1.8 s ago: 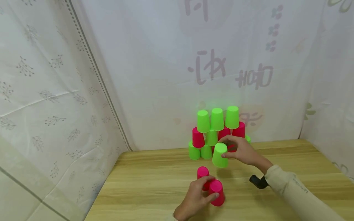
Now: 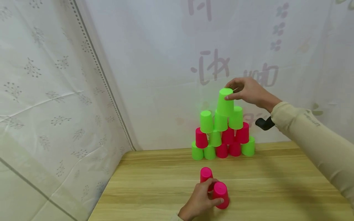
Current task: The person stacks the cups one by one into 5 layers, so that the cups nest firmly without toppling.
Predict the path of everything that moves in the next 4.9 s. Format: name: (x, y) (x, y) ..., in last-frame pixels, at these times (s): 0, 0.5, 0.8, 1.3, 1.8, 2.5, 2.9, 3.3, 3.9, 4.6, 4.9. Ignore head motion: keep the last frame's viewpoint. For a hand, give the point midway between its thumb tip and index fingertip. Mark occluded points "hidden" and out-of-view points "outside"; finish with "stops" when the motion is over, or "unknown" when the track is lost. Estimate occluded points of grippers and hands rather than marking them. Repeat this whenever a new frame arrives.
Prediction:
pink plastic cup: (221, 195) (222, 196) (222, 197) (221, 197) (218, 192) (208, 151) (204, 125) (207, 112) (209, 103) (211, 103) (212, 103)
left hand: (219, 194) (219, 196) (219, 196) (218, 195) (216, 189) (205, 149) (200, 123) (203, 108) (205, 99) (206, 96) (207, 96)
right hand: (221, 94) (222, 91) (223, 91) (224, 92) (225, 91) (236, 98) (230, 121) (217, 150) (208, 166) (206, 168) (203, 171)

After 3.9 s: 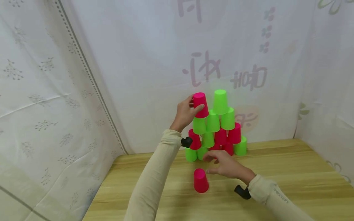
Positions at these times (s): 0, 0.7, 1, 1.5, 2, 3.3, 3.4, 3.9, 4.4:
pink plastic cup: (201, 180) (201, 180) (201, 180) (201, 181) (204, 179) (208, 132) (209, 124) (207, 89) (210, 84)
left hand: (197, 101) (198, 98) (199, 98) (197, 98) (185, 115) (191, 176) (191, 177) (188, 178) (185, 182)
right hand: (200, 168) (199, 170) (196, 173) (194, 176) (196, 173) (204, 124) (204, 116) (202, 79) (205, 72)

